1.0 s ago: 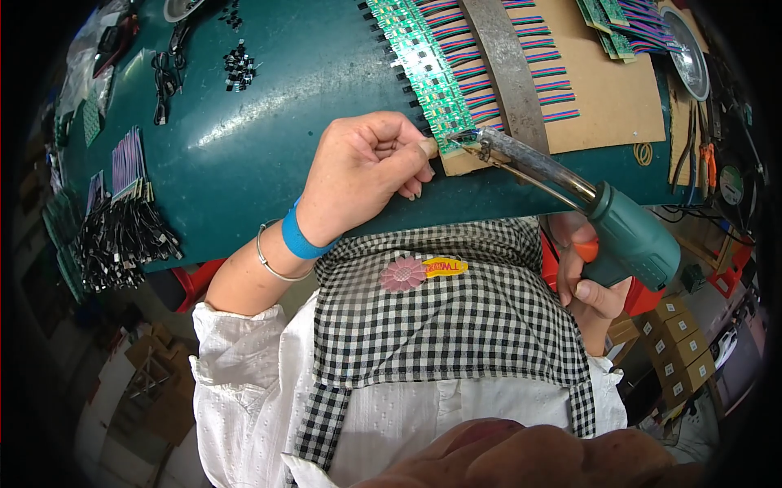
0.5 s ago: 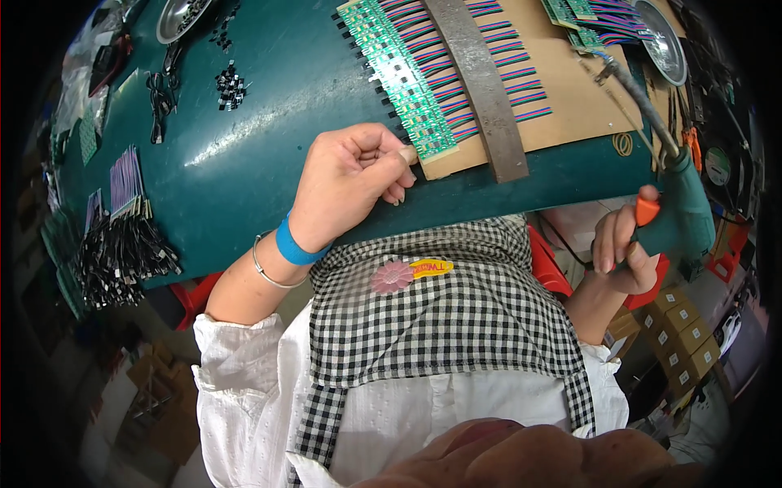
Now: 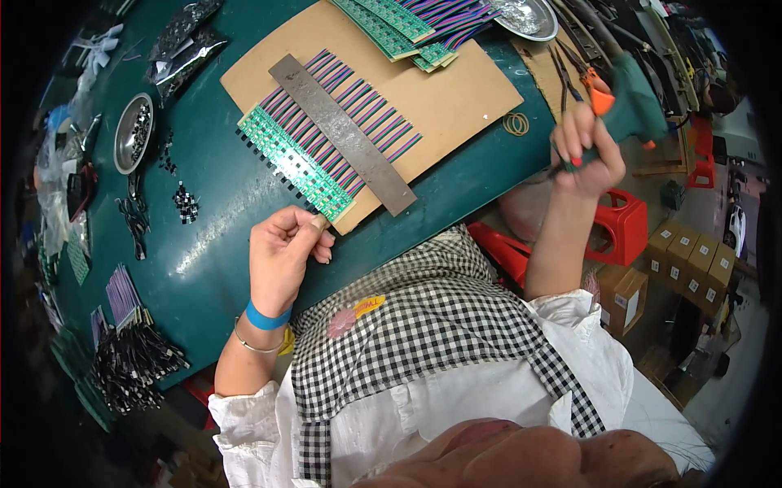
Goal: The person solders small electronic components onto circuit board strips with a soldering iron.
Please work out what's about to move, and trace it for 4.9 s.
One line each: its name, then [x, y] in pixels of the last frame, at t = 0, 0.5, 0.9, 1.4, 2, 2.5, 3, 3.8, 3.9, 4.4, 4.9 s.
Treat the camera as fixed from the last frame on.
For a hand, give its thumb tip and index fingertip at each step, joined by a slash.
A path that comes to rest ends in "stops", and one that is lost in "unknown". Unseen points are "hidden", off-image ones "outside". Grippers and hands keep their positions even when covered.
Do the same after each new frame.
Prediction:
green soldering gun: [633, 98] [596, 98] [564, 90] [554, 83] [546, 77] [425, 55] [332, 18] [396, 17] [399, 25] [399, 49] [437, 59]
small black cable: hidden hidden hidden [139, 219] [131, 229] [286, 186] [267, 138] [307, 146] [309, 156] [304, 196] [335, 201]
left hand: [320, 217]/[325, 227] [320, 206]/[326, 214] [264, 218]/[274, 218] [143, 224]/[129, 231] [133, 229]/[130, 206] [297, 220]/[307, 159] [298, 130]/[287, 124] [318, 142]/[324, 143] [321, 149]/[328, 153] [336, 175]/[335, 178] [363, 181]/[363, 184]
right hand: [600, 120]/[589, 82] [558, 125]/[556, 88] [525, 115]/[524, 84] [507, 113]/[513, 78] [477, 118]/[489, 69] [341, 137]/[324, 57] [301, 97]/[299, 76] [349, 121]/[357, 46] [349, 137]/[357, 56] [355, 166]/[358, 86] [382, 166]/[388, 88]

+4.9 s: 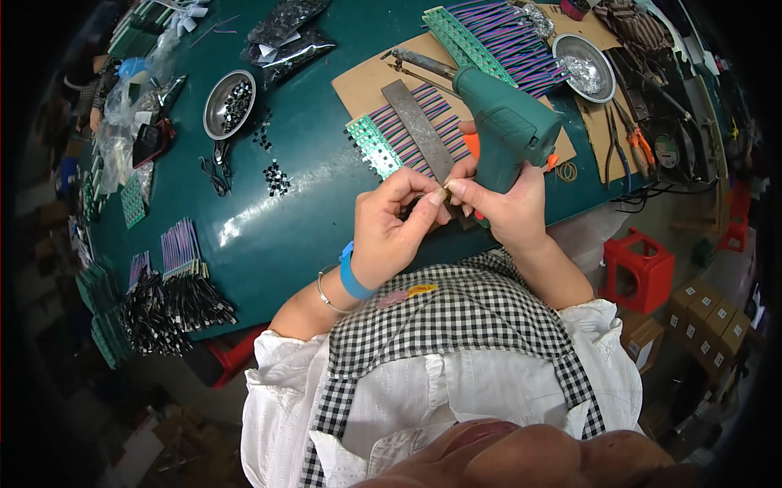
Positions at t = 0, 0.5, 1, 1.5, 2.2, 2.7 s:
green soldering gun: [506, 112] [496, 115] [497, 117] [498, 115] [525, 122] [490, 131]
right hand: [455, 184]/[467, 127] [448, 187]/[459, 128] [452, 189]/[462, 131] [453, 184]/[463, 127] [464, 182]/[484, 131] [451, 184]/[459, 178]

